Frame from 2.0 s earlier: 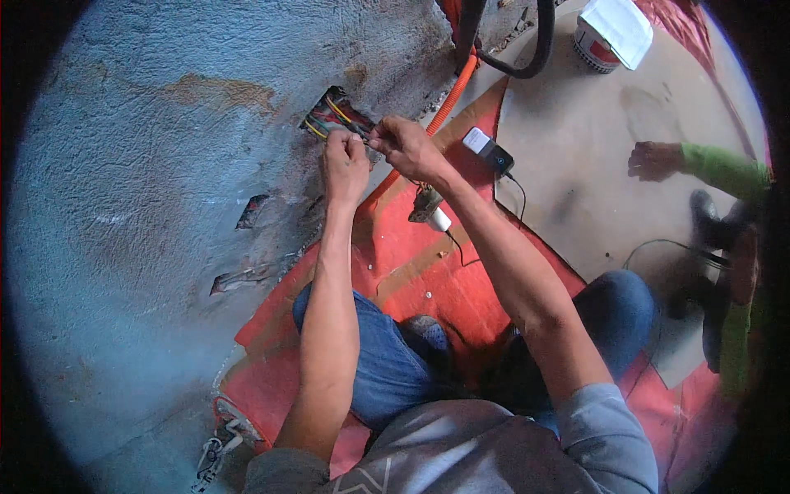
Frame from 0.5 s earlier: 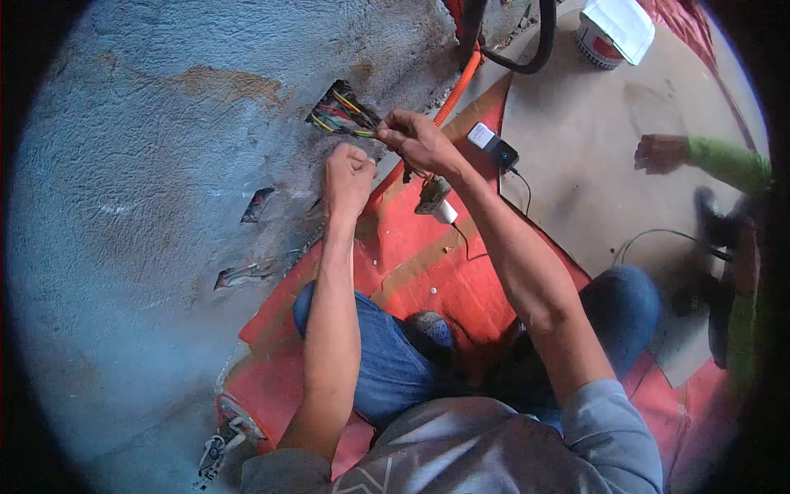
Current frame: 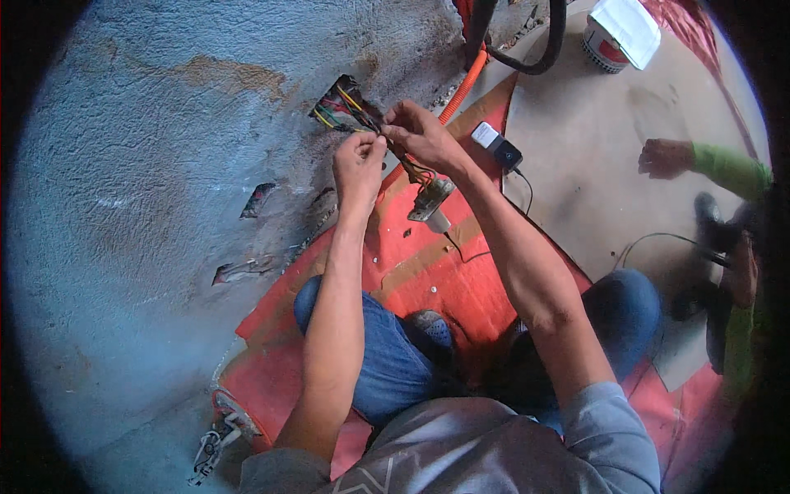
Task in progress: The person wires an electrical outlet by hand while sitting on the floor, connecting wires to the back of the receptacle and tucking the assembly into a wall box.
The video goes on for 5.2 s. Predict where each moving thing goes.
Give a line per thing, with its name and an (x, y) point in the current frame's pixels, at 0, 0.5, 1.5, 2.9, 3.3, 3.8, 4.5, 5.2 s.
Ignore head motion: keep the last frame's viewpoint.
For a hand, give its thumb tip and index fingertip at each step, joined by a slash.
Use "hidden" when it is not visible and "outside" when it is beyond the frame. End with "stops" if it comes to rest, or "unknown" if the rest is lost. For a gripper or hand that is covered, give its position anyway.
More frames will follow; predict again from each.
bundle of colored electrical wires: (377, 130) (373, 135) (379, 135) (378, 136) (351, 118) (371, 130) (371, 142) (372, 142)
outlet receptacle with white plug: (431, 201) (426, 211) (436, 206) (431, 207) (426, 205) (429, 206) (418, 217) (416, 218)
left hand: (381, 136)/(381, 137) (375, 132)/(374, 131) (372, 135)/(375, 130) (380, 130)/(384, 136) (375, 131)/(380, 136) (359, 119)/(369, 127) (360, 127)/(364, 129) (363, 129)/(369, 132)
right hand: (384, 126)/(386, 122) (369, 119)/(370, 129) (372, 111)/(375, 122) (372, 113)/(379, 113) (368, 129)/(370, 120) (380, 131)/(380, 131) (371, 116)/(363, 116) (373, 119)/(375, 121)

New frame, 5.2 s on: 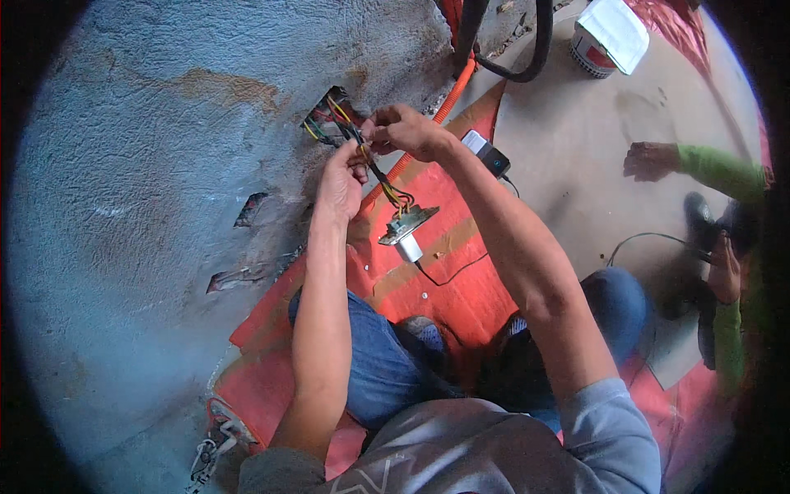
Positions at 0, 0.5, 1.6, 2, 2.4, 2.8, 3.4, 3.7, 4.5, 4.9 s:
bundle of colored electrical wires: (364, 151) (362, 149) (370, 144) (365, 145) (368, 147) (365, 152) (361, 152) (361, 152) (356, 150) (350, 129)
outlet receptacle with white plug: (407, 225) (414, 215) (421, 212) (422, 205) (424, 201) (415, 211) (402, 224) (408, 221) (401, 220) (420, 207)
right hand: (364, 129)/(366, 131) (363, 131)/(364, 131) (368, 133)/(375, 135) (364, 133)/(377, 133) (364, 133)/(378, 136) (366, 149)/(376, 152) (369, 137)/(369, 133) (354, 135)/(351, 135) (361, 132)/(368, 130) (353, 147)/(359, 151)

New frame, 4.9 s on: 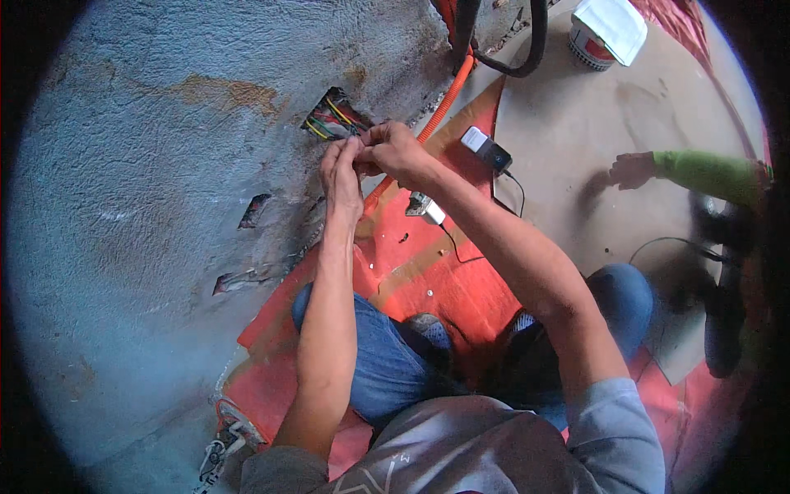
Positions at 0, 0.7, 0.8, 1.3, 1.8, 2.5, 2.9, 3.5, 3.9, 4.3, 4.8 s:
bundle of colored electrical wires: (349, 128) (359, 149) (359, 150) (366, 145) (366, 149) (355, 138) (364, 151) (364, 154) (361, 157) (365, 158) (359, 157)
outlet receptacle with white plug: (421, 205) (410, 219) (411, 219) (412, 214) (408, 217) (422, 200) (409, 211) (409, 215) stops
left hand: (351, 134)/(361, 140) (351, 140)/(354, 141) (350, 140)/(353, 142) (357, 139)/(359, 139) (360, 139)/(366, 141) (357, 138)/(365, 136) (360, 143)/(359, 146) (359, 148)/(354, 144) (358, 148)/(353, 144) (364, 149)/(355, 145) (369, 164)/(358, 144)
right hand: (352, 147)/(359, 151) (362, 137)/(357, 133) (358, 137)/(352, 133) (368, 129)/(372, 127) (379, 124)/(381, 121) (365, 152)/(366, 153) (392, 143)/(389, 142) (390, 175)/(387, 175) (400, 181)/(386, 178) (403, 162)/(401, 163) (377, 179)/(383, 185)

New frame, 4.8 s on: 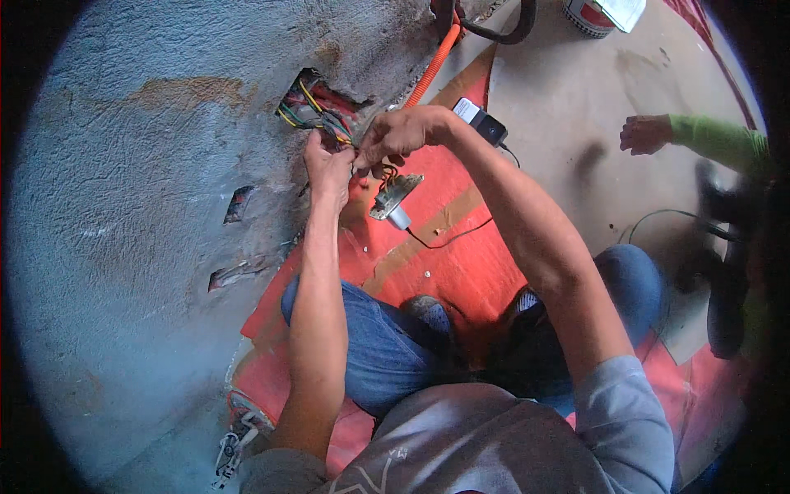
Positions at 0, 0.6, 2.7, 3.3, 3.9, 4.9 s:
outlet receptacle with white plug: (395, 196) (404, 192) (401, 190) (411, 183) (391, 199) (398, 192)
left hand: (355, 145)/(342, 125) (354, 149)/(343, 132) (354, 147)/(351, 135) (358, 149)/(350, 129) (357, 148)/(352, 138) (364, 149)/(355, 131)
right hand: (362, 161)/(371, 166) (375, 152)/(374, 151) (369, 154)/(374, 155) (375, 144)/(362, 139) (367, 147)/(356, 140) (373, 160)/(369, 157)

